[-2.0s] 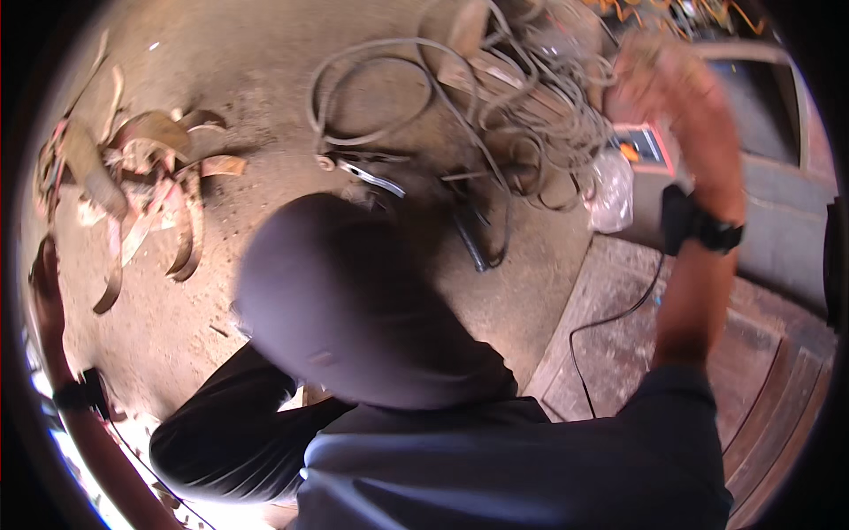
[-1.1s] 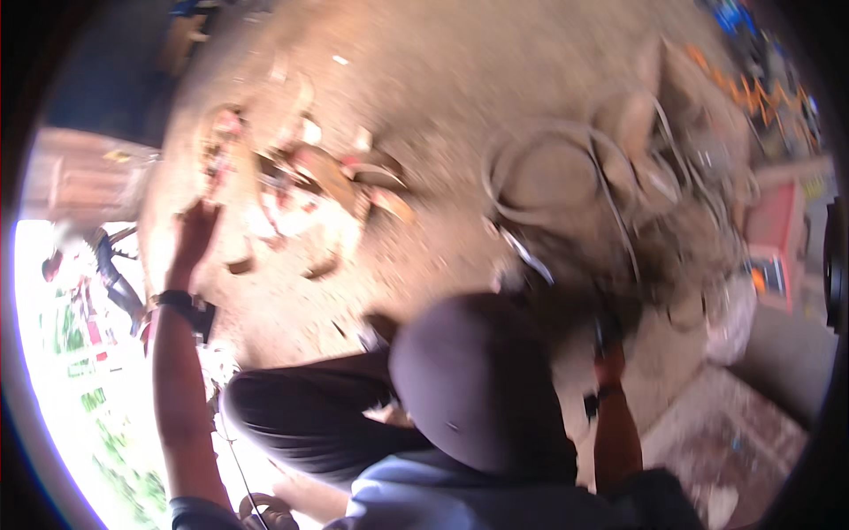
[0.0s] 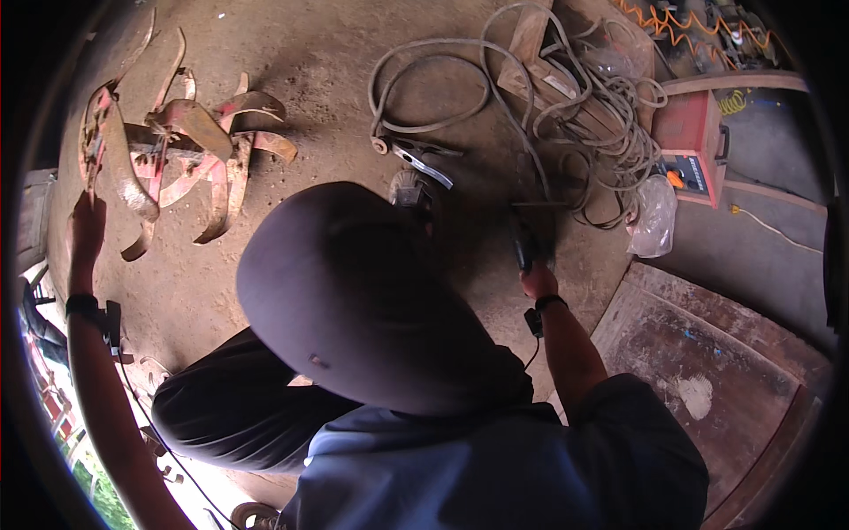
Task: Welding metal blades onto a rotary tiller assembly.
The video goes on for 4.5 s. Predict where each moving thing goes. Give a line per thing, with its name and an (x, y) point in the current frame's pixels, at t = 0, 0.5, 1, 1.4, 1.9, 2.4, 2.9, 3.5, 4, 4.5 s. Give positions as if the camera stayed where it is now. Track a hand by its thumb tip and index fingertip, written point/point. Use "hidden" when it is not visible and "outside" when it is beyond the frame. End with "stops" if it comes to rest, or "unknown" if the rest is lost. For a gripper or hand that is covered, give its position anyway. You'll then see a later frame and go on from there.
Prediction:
rusty red tiller blade assembly: (159, 152) (156, 170) (165, 168) (159, 160) (165, 164) (164, 166) (157, 162) (151, 177) stops
short sledge hammer: (546, 188) (546, 188) hidden hidden hidden (483, 146) (488, 131) hidden (153, 99) (219, 171)
left hand: (94, 200)/(92, 200) (94, 228)/(91, 219) (101, 224)/(93, 219) (110, 220)/(101, 213) (109, 221)/(101, 215) (109, 225)/(101, 220) (116, 219)/(111, 223) (118, 215)/(120, 223) (116, 204)/(118, 214) (121, 206)/(122, 215)
right hand: (522, 275)/(532, 269) (491, 279)/(500, 272) (513, 154)/(520, 155) (530, 160)/(543, 163) (533, 172)/(541, 161) (484, 129)/(493, 109) (487, 140)/(496, 143) unknown

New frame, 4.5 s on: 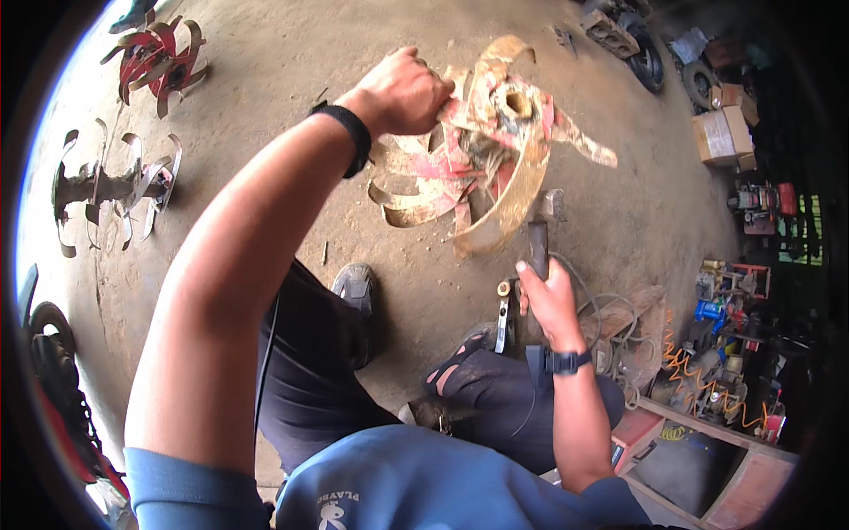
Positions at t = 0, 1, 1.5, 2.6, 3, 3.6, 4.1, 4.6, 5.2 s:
rusty red tiller blade assembly: (484, 148) (463, 141) (455, 134) (465, 135) (451, 136) (452, 137) (456, 133) (461, 129) (454, 131)
short sledge hammer: (540, 241) (486, 313) (645, 178) (532, 188) (610, 200) (532, 279) (542, 271) (544, 279) (544, 279)
left hand: (440, 100)/(428, 101) (396, 89)/(407, 77) (388, 92)/(397, 80) (393, 98)/(411, 82) (390, 94)/(400, 81) (389, 92)/(403, 79) (396, 92)/(404, 82) (404, 90)/(412, 80) (393, 91)/(409, 77)
right hand: (519, 263)/(524, 271) (495, 339)/(498, 334) (640, 207)/(631, 196) (554, 224)/(550, 214) (609, 246)/(609, 219) (542, 309)/(550, 292) (547, 274)/(560, 266) (505, 153)/(511, 151) (521, 168)/(527, 155)

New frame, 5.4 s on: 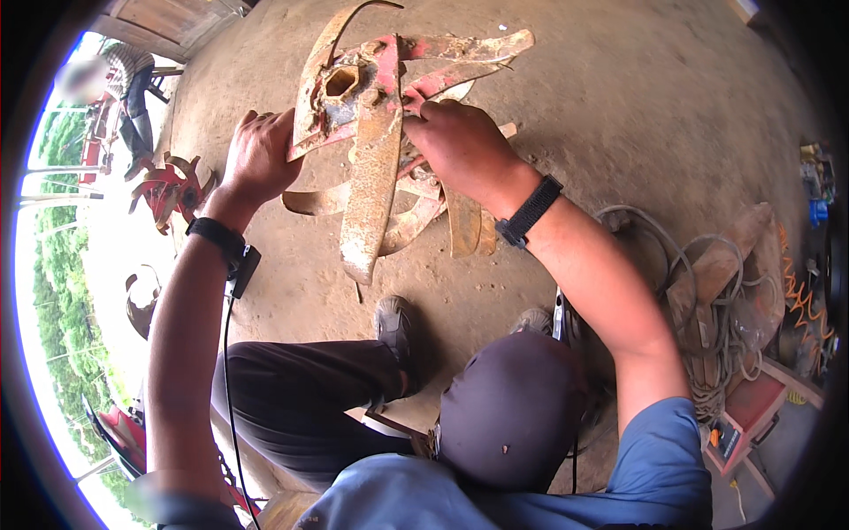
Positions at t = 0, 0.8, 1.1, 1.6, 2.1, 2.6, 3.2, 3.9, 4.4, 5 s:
rusty red tiller blade assembly: (382, 136) (357, 130) (359, 117) (386, 130) (392, 130) (391, 130) (386, 132) (392, 132) (428, 127) (398, 95)
silver welding ground clamp: (560, 315) (560, 315) (560, 315) (561, 305) (571, 294) (548, 210) (511, 203) (516, 199) (569, 151) (569, 151)
black electrode holder with welding rod: hidden (633, 414) (633, 414) hidden hidden hidden hidden hidden hidden (578, 405)
left hand: (293, 144)/(297, 127) (251, 109)/(250, 90) (248, 96)/(250, 78) (288, 126)/(295, 106) (299, 127)/(302, 105) (298, 126)/(300, 105) (296, 123)/(301, 103) (300, 121)/(302, 105) (334, 95)/(324, 105) (303, 71)/(296, 65)
right hand: (428, 133)/(422, 125) (522, 304)/(521, 289) (533, 380)/(538, 366) (544, 337)/(574, 317) (551, 337)/(554, 302) (551, 256)/(551, 246) (541, 251)/(537, 237) (542, 253)/(538, 211) (667, 343)/(667, 326) (549, 426)/(574, 422)

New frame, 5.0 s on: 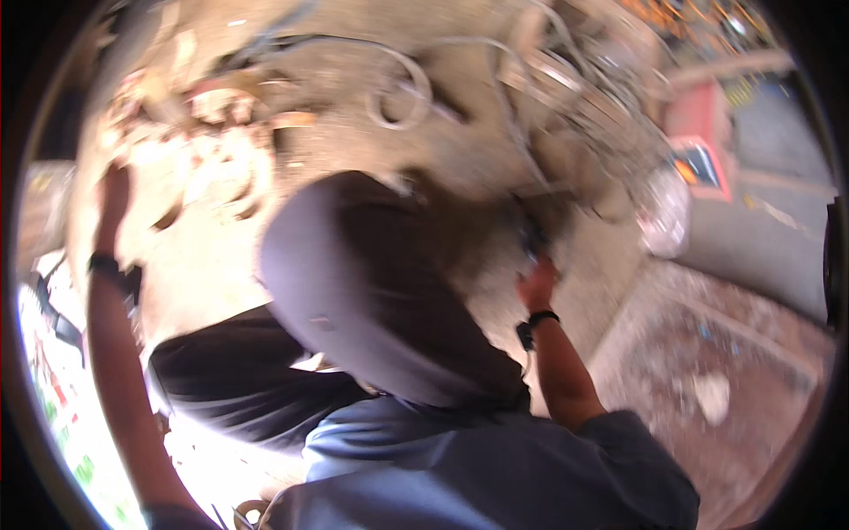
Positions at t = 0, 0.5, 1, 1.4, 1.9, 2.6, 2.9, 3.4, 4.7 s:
rusty red tiller blade assembly: (192, 126) (188, 121) (181, 123) (177, 130) (175, 134) (177, 127) stops
black electrode holder with welding rod: (532, 238) (599, 142) (397, 12) (325, 63) (314, 58) (302, 88) (322, 47) (314, 99) (319, 75)
left hand: (123, 163)/(118, 164) (140, 157)/(143, 165) (143, 156)/(144, 168) (144, 181)/(138, 184) (141, 168)/(140, 173) (143, 159)/(141, 166) stops
right hand: (522, 276)/(540, 254) (598, 191)/(612, 167) (369, 67)/(374, 58) (298, 135)/(315, 125) (289, 128)/(295, 125) (294, 138)/(295, 136) (301, 123)/(301, 126) (299, 153)/(305, 156) (297, 148)/(304, 153)

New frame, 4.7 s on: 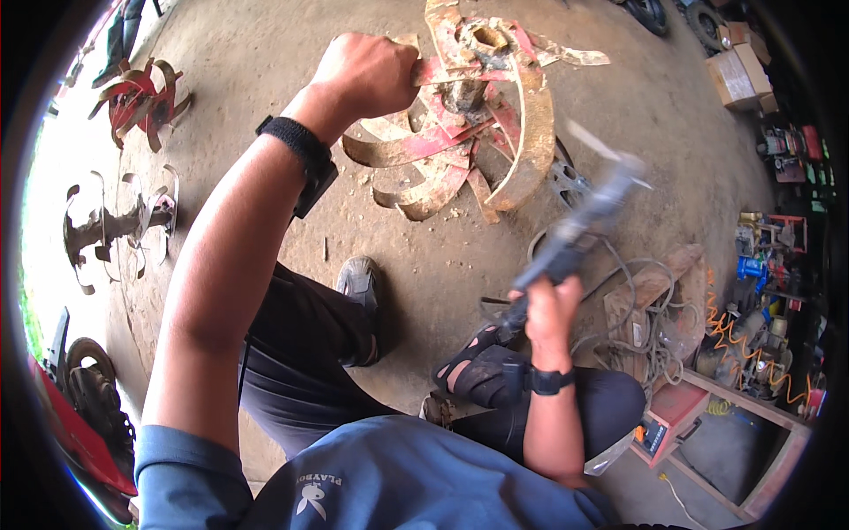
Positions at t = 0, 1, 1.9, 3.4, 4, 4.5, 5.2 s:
black electrode holder with welding rod: (580, 236) (543, 245) (486, 274) (552, 266) (539, 264) (548, 269) (476, 271)
left hand: (412, 69)/(396, 73) (400, 72)/(384, 67) (392, 67)/(377, 60) stops
right hand: (524, 265)/(522, 272) (505, 306)/(515, 293) (509, 321)/(524, 309) (505, 310)/(513, 308) (504, 311)/(511, 305) (510, 313)/(516, 309) (502, 311)/(516, 304)

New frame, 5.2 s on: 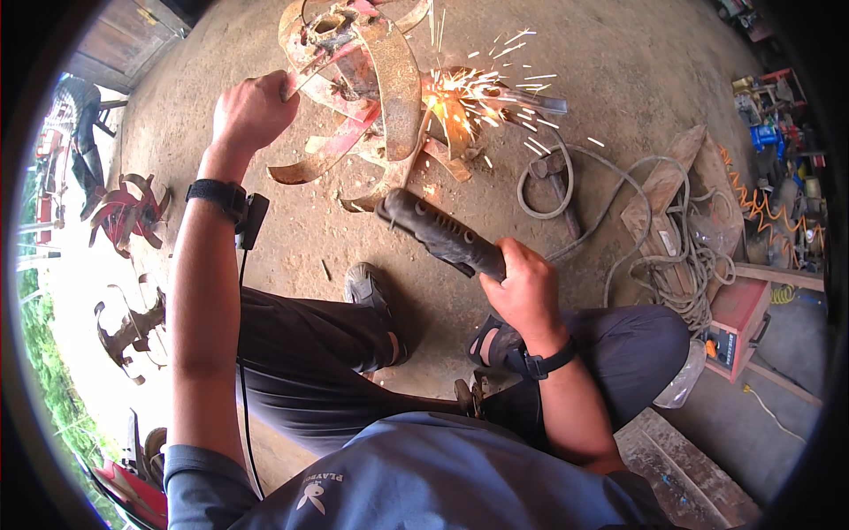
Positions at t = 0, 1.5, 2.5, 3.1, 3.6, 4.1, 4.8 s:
black electrode holder with welding rod: (444, 236) (442, 231) (452, 225) (446, 236) (464, 219) (457, 248) (629, 199)
left hand: (290, 94)/(280, 92) (292, 94)/(282, 92) (293, 93)/(280, 93) (293, 88)/(278, 93) (295, 89)/(281, 92) (291, 91)/(281, 92) (307, 79)/(294, 97)
right hand: (487, 267)/(499, 253) (491, 262)/(498, 243) (492, 260)/(503, 251) (498, 262)/(504, 247) (490, 265)/(501, 252) (494, 278)/(499, 260) (569, 237)/(579, 218)

